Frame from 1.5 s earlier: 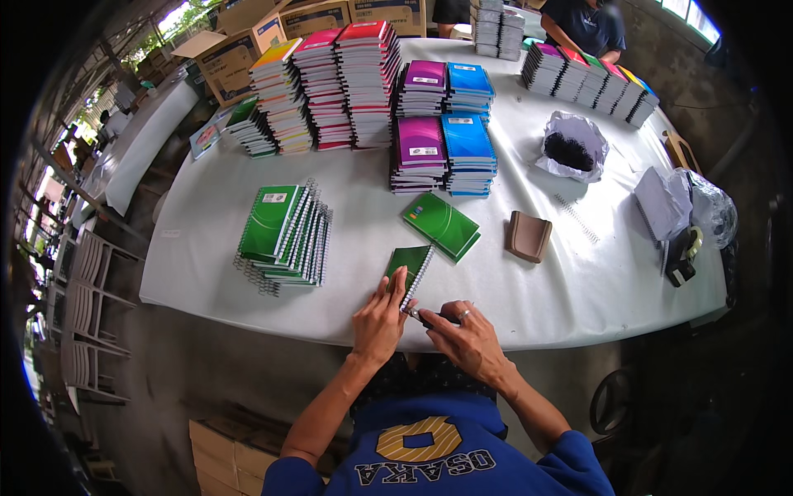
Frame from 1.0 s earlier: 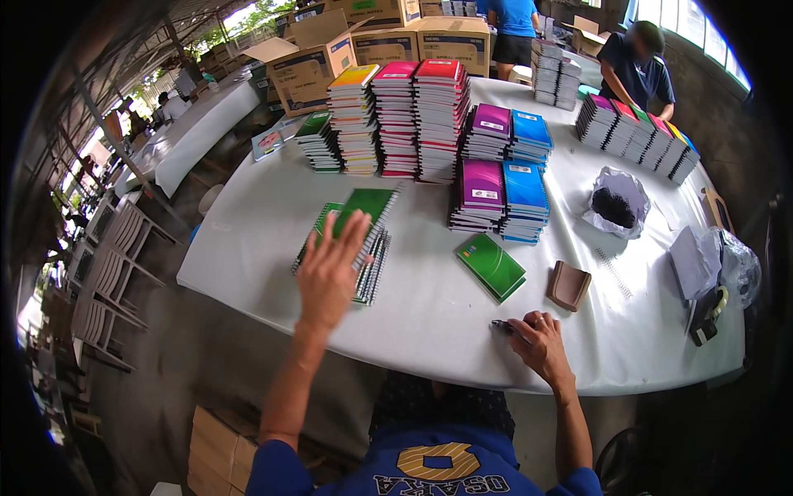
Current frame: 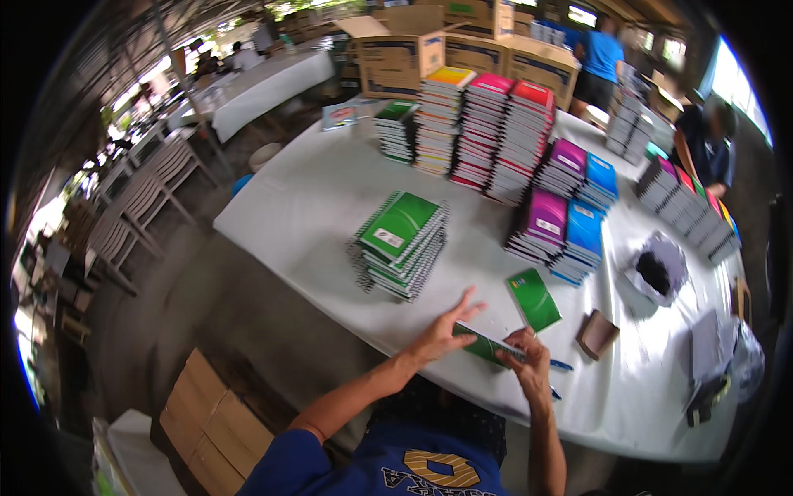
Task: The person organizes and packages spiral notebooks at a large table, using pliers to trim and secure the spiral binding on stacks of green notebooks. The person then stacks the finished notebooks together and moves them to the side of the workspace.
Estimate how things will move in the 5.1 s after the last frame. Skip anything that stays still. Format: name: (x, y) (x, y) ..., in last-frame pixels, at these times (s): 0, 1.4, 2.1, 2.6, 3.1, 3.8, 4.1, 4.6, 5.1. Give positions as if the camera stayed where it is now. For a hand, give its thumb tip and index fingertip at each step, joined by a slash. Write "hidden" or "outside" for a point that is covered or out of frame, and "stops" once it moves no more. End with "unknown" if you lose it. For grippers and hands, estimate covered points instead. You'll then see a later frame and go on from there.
green spiral notebook: (486, 346) (478, 349) (480, 347) (479, 346) (482, 344) (473, 345) (469, 345) (475, 353) (488, 345)
brown curved rubber pad: (597, 335) (597, 335) (597, 335) (597, 335) (597, 335) (597, 335) (591, 330) (537, 353) (523, 340)
wire spiral coil: hidden hidden (528, 349) (524, 351) (531, 344) (531, 353) (531, 358) (531, 365) (510, 350)
left hand: (477, 342)/(474, 288) (511, 360)/(520, 324) (500, 356)/(513, 320) (500, 354)/(508, 319) (513, 358)/(527, 322) (516, 373)/(538, 343) (521, 366)/(537, 335) (486, 370)/(509, 320) (489, 358)/(507, 306)
right hand: (496, 355)/(505, 346) (611, 313)/(612, 297) (524, 356)/(523, 330) (524, 352)/(525, 344) (528, 355)/(530, 345) (538, 360)/(536, 363) (586, 359)/(588, 328) (547, 359)/(529, 347) (528, 351)/(512, 335)

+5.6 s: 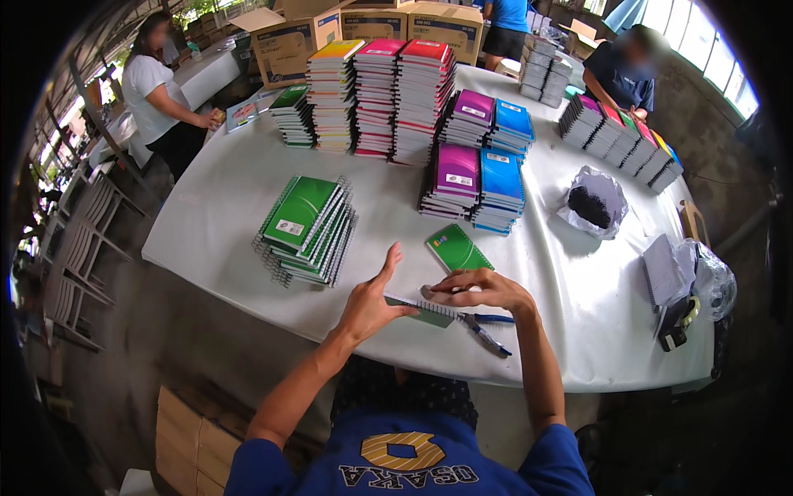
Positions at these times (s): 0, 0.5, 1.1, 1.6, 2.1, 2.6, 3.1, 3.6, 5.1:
green spiral notebook: (419, 311) (420, 308) (423, 309) (418, 298) (413, 288) (407, 279) (314, 197) (291, 209) (296, 207)
green spiral notebook: (458, 252) (458, 252) (458, 252) (458, 252) (458, 252) (458, 252) (458, 252) (458, 252) (414, 300)
blue-handled pliers: (486, 329) (486, 329) (486, 329) (486, 329) (434, 330) (451, 325) (486, 314) stops
brown curved rubber pad: (449, 295) (446, 293) (430, 286) (530, 276) stops
wire spiral coil: (446, 311) (436, 307) (430, 304) (423, 291) (419, 292) (411, 284) (319, 194) hidden hidden
left hand: (417, 313)/(394, 243) (415, 309)/(384, 249) (412, 308)/(383, 252) (403, 303)/(407, 280) (415, 314)/(410, 284) (403, 300)/(403, 268) (271, 214)/(296, 167) (284, 204)/(285, 179) (438, 311)/(446, 266)
right hand: (452, 306)/(441, 295) (469, 292)/(438, 286) (430, 293)/(418, 282) (497, 311)/(505, 285) (427, 347)/(426, 319) (445, 327)/(436, 313) (419, 262)/(424, 231) (350, 234)/(331, 210) (423, 310)/(428, 296)

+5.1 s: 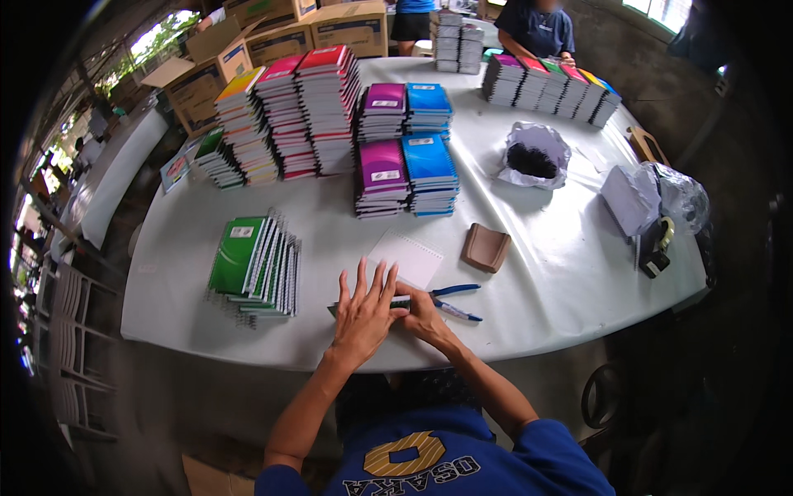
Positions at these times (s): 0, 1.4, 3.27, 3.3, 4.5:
green spiral notebook: (375, 306) (374, 304) (378, 321) (376, 321) (368, 323)
left hand: (400, 311)/(393, 265) (368, 309)/(320, 265) (379, 318)/(391, 287) (380, 317)/(391, 287) (390, 319)/(398, 283)
right hand: (386, 314)/(387, 298) (390, 307)/(392, 294) (455, 304)/(446, 288) (448, 303)/(438, 287) (411, 312)/(409, 301)

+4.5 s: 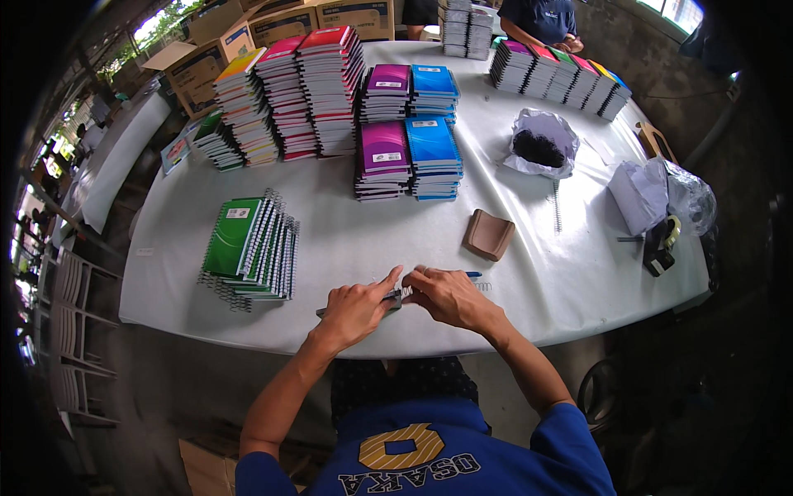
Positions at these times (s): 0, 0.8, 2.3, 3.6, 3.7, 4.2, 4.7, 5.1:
blue-handled pliers: (446, 284) (498, 284) (489, 291) stops
brown curved rubber pad: (488, 234) (488, 234) (488, 234) (397, 281) (391, 286) (384, 280) (374, 275) (367, 274)
wire spiral coil: (444, 289) (426, 279) (422, 292) (412, 304) (418, 301) (393, 304) (382, 294) (378, 294)
left hand: (389, 305)/(399, 267) (399, 300)/(403, 266) (394, 310)/(401, 272) (368, 314)/(363, 266) (369, 311)/(362, 264) (362, 306)/(310, 246) (361, 298)/(312, 251) (361, 299)/(315, 253)
right hand: (411, 298)/(409, 287) (498, 300)/(507, 280) (419, 300)/(417, 283) (406, 288)/(392, 281) (399, 290)/(388, 283) (392, 282)/(385, 278) (383, 275)/(373, 274) (370, 274)/(366, 274)

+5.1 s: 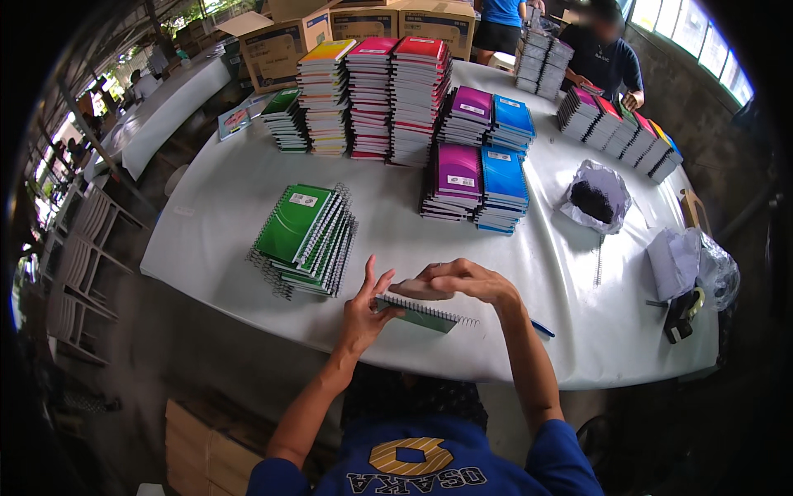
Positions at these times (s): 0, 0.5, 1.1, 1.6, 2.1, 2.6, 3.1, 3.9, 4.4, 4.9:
green spiral notebook: (416, 314) (418, 314) (421, 319) (400, 292) (399, 282) (305, 203) (296, 220) (309, 228) (312, 231) (337, 272)
stack of green spiral notebooks: (304, 241) (304, 241) (304, 241) (304, 241) (304, 241) (304, 241) (304, 241) (309, 247) (312, 245) (340, 281)
blue-handled pliers: (537, 329) (537, 329) (523, 323) (439, 338) (412, 334) (471, 293) (478, 299) stops
brown curved rubber pad: (421, 289) (507, 260) stops
wire spiral coil: (428, 310) (427, 305) (429, 317) (403, 289) (407, 283) (321, 206) hidden hidden hidden hidden
left hand: (407, 311)/(370, 256) (403, 319)/(406, 276) (407, 321)/(416, 306) (400, 303)/(399, 276) (393, 311)/(397, 281) (302, 235)/(312, 201) (257, 177)/(254, 162) (315, 205)/(299, 184) (298, 212)/(316, 225) (330, 234)/(346, 253)
right hand: (427, 290)/(418, 288) (497, 283)/(503, 265) (525, 336)/(535, 309) (445, 343)/(449, 314) (413, 341)/(412, 330) (468, 302)/(470, 286) (358, 252)/(359, 220) (339, 206)/(359, 198) (345, 234)/(357, 227) (375, 290)/(398, 281)

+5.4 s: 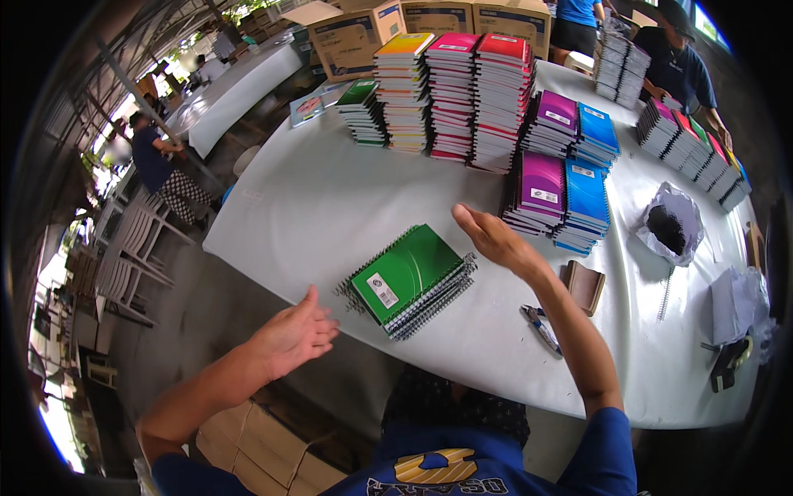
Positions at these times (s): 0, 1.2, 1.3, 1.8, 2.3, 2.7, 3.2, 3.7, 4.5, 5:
blue-handled pliers: (541, 326) (541, 326) (541, 326) (541, 326) (541, 326) (541, 326) (541, 314) (526, 305) (453, 301) (453, 304)
left hand: (310, 283)/(323, 309) (338, 285)/(376, 310) (335, 297)/(366, 323) (344, 290)/(383, 313) (391, 190)/(402, 229) (387, 198)/(377, 222) (448, 282)/(442, 242) (469, 255)/(468, 232) (453, 256)/(494, 244) (454, 257)/(494, 242)
right hand: (451, 210)/(461, 212) (440, 216)/(439, 248) (441, 217)/(441, 247) (448, 231)/(441, 254) (364, 327)/(368, 274) (417, 311)/(423, 273) (517, 334)/(517, 313) (514, 317)/(526, 303) (465, 274)/(419, 307) (465, 282)/(419, 314)

